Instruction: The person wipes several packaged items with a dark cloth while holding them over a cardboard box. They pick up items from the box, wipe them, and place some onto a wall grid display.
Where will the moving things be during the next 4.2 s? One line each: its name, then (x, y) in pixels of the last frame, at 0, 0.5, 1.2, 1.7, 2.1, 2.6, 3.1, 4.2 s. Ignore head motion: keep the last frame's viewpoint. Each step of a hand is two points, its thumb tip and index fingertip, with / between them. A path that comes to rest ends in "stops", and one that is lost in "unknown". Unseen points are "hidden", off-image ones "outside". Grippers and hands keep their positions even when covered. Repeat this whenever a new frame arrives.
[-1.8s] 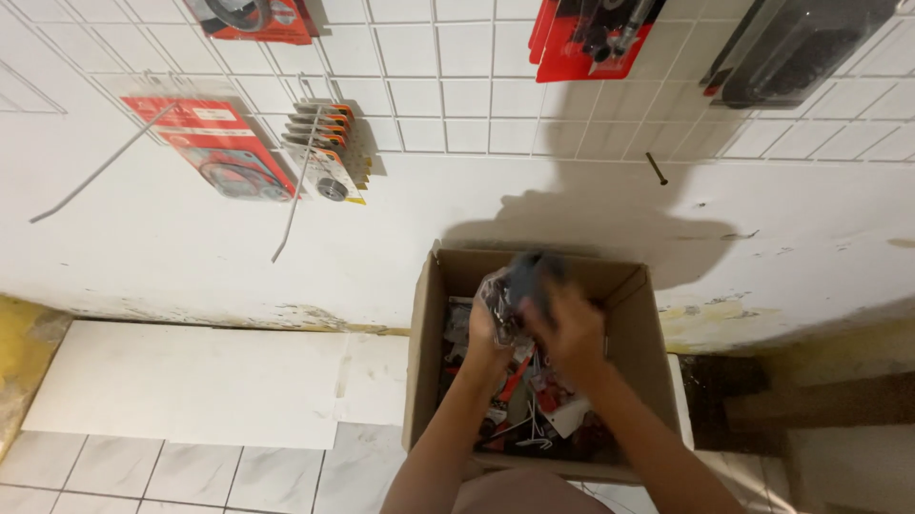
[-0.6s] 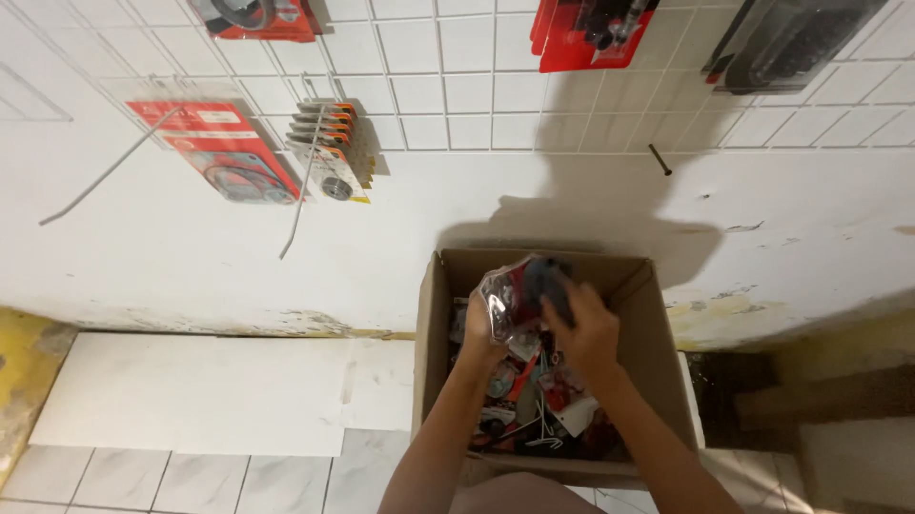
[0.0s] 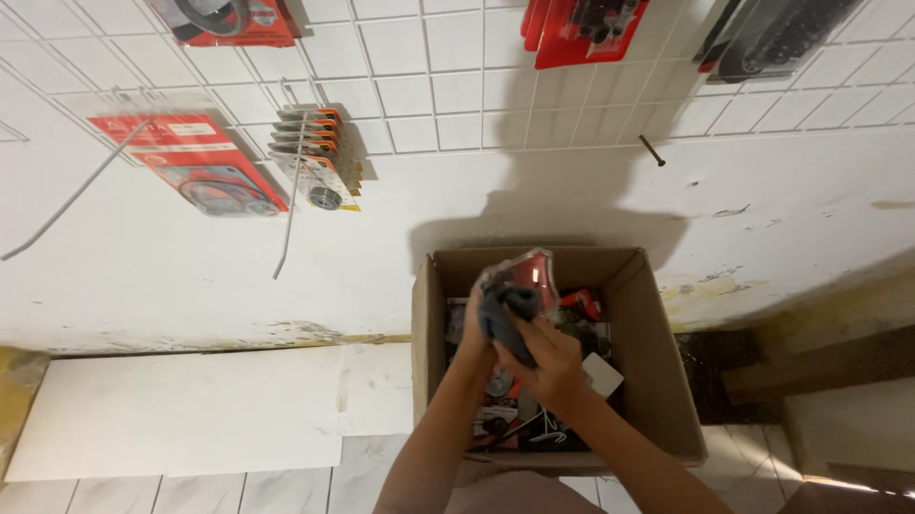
dark gray cloth: (503, 314) (561, 278) (563, 302) (602, 261) (564, 253) (516, 294) (549, 271) (575, 253)
red and clear blister pack of small parts: (526, 284) (515, 288) (563, 271) (562, 297) (531, 285) (535, 254) (506, 261) (531, 279)
left hand: (496, 259)/(513, 265) (525, 269)/(541, 286) (552, 264)/(569, 264) (557, 264)/(572, 279) (540, 260)/(548, 254) (517, 257)/(526, 249) (526, 263)/(531, 248) (539, 262)/(552, 248)
right hand: (499, 333)/(513, 314) (548, 290)/(560, 281) (558, 324)/(569, 303) (581, 277)/(591, 273) (549, 277)/(563, 264) (505, 315)/(518, 291) (536, 298)/(553, 280) (555, 274)/(577, 264)

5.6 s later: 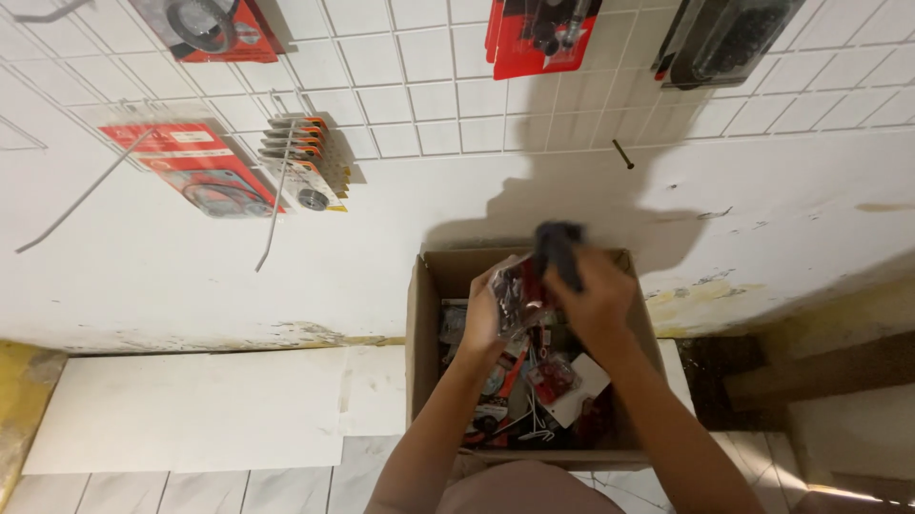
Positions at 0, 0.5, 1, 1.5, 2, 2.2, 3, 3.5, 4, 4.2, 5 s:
dark gray cloth: (559, 250) (548, 254) (531, 298) (546, 272) (551, 283) (548, 307) (626, 302) (551, 284) (528, 306) (568, 265) (526, 309)
red and clear blister pack of small parts: (518, 293) (504, 282) (496, 273) (512, 293) (525, 287) (535, 261) (513, 286) (522, 303) (541, 269) (536, 303) (541, 269)
left hand: (525, 270)/(538, 279) (512, 267)/(520, 252) (532, 281)/(524, 259) (502, 270)/(520, 266) (519, 266)/(535, 253) (522, 266)/(528, 241) (530, 300)/(524, 279) (488, 259)/(549, 266) (503, 257)/(549, 267) (512, 259)/(541, 270) (508, 257)/(539, 263)
right hand: (535, 276)/(554, 266) (534, 276)/(547, 264) (519, 308)/(533, 295) (526, 296)/(541, 286) (546, 283)/(552, 266) (508, 325)/(537, 286) (627, 275)/(632, 276) (556, 328)/(550, 305) (542, 341)/(535, 318) (564, 290)/(562, 272) (535, 350)/(526, 316)

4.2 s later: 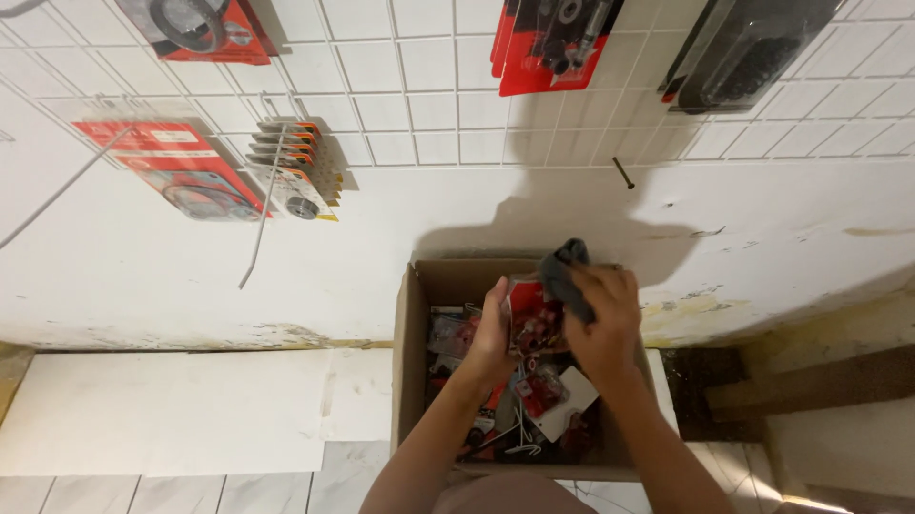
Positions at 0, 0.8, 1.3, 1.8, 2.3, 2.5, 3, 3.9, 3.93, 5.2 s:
dark gray cloth: (566, 277) (523, 320) (571, 282) (545, 301) (531, 327) (578, 278) (531, 313) (561, 255) (558, 257) (548, 309)
red and clear blister pack of small parts: (533, 314) (539, 281) (531, 310) (499, 277) (515, 273) (519, 283) (529, 273) (538, 309) (537, 309) (508, 282)
left hand: (510, 270)/(539, 280) (506, 269)/(537, 274) (510, 256)/(546, 269) (440, 240)/(508, 246) (459, 231)/(519, 221) (468, 231)/(523, 235) (500, 248)/(542, 247) (519, 252)/(541, 253) (517, 251)/(543, 253) (456, 248)/(519, 240)
right hand: (562, 302)/(560, 284) (532, 362)/(523, 328) (571, 320)/(562, 300) (546, 335)/(546, 317) (546, 351)/(527, 333) (579, 299)/(573, 295) (545, 342)/(523, 324) (566, 290)/(554, 268) (560, 295)/(552, 272) (551, 342)/(542, 321)

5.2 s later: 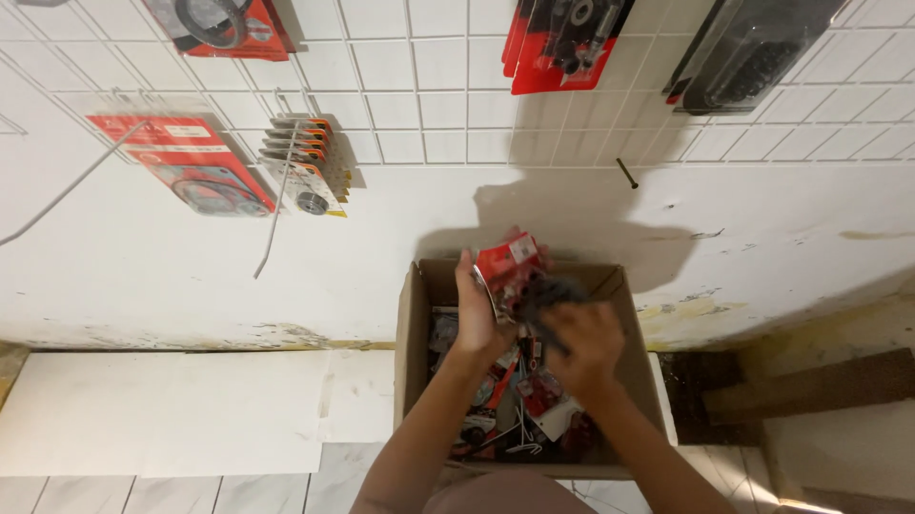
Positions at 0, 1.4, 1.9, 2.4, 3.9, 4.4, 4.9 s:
dark gray cloth: (548, 303) (554, 308) (555, 289) (567, 259) (541, 287) (566, 274) (537, 289)
red and clear blister pack of small parts: (509, 274) (542, 278) (534, 307) (536, 298) (522, 322) (532, 296) (512, 305)
left hand: (459, 239)/(521, 233) (523, 263)/(530, 267) (522, 261)/(529, 273) (526, 251)/(521, 262) (525, 260)/(525, 268) (524, 245)/(528, 265) (506, 256)/(528, 270)
right hand: (550, 335)/(542, 314) (557, 334)/(551, 314) (561, 321)/(555, 293) (561, 288)/(562, 258) (547, 309)/(538, 290) (564, 300)/(557, 276) (543, 315)/(531, 291)

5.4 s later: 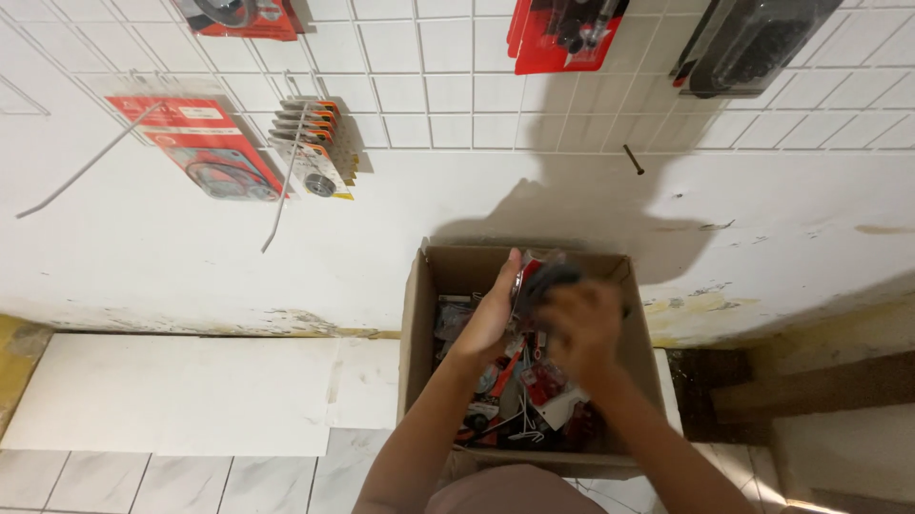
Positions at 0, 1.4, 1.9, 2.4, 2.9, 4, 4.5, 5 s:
dark gray cloth: (550, 287) (547, 271) (583, 263) (535, 313) (530, 295) (618, 289) (538, 300) (571, 248)
red and clear blister pack of small parts: (526, 287) (564, 239) (525, 258) (512, 261) (534, 251) (532, 274) (550, 262) (554, 289)
left hand: (516, 242)/(525, 262) (512, 236)/(543, 247) (475, 212)/(535, 220) (469, 227)/(514, 219) (496, 227)/(551, 237) (518, 292)/(513, 259) (530, 322)/(523, 256) (564, 326)/(549, 259)
right hand: (560, 321)/(542, 309) (548, 293)/(540, 273) (575, 289)/(563, 271) (550, 325)/(534, 316) (537, 321)/(527, 304) (606, 290)/(629, 271) (554, 327)/(538, 296) (575, 288)/(566, 259)

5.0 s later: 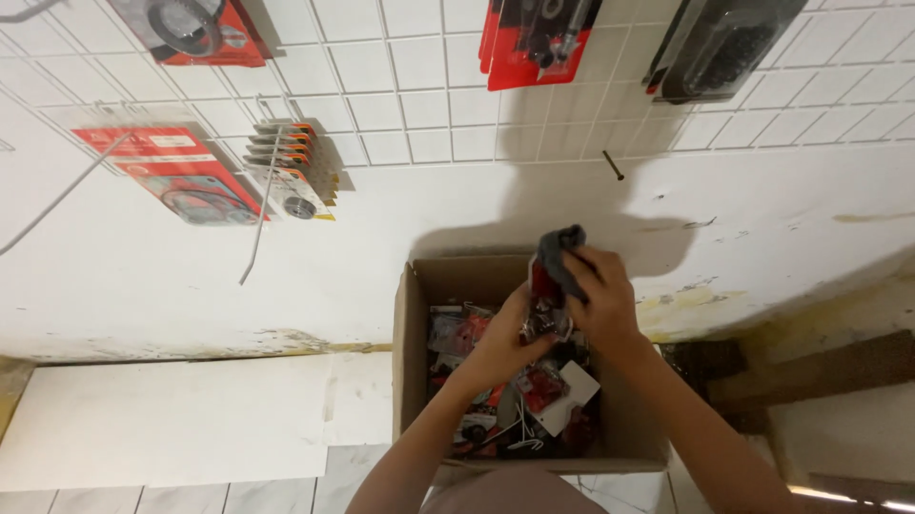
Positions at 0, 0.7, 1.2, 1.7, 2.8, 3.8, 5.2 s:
dark gray cloth: (559, 257) (564, 266) (530, 306) (569, 251) (501, 278) (504, 272) (551, 261)
red and clear blister pack of small parts: (543, 300) (530, 296) (518, 270) (526, 276) (520, 239) (498, 238) (517, 249)
left hand: (555, 337)/(536, 269) (541, 339)/(527, 273) (523, 332)/(510, 261) (538, 315)/(521, 244) (523, 303)/(513, 236) (518, 302)/(499, 234) (536, 304)/(528, 277)
right hand: (564, 296)/(554, 268) (576, 300)/(553, 280) (550, 334)/(537, 309) (562, 279)/(567, 245) (518, 306)/(504, 279) (528, 296)/(510, 266) (557, 289)/(530, 279)

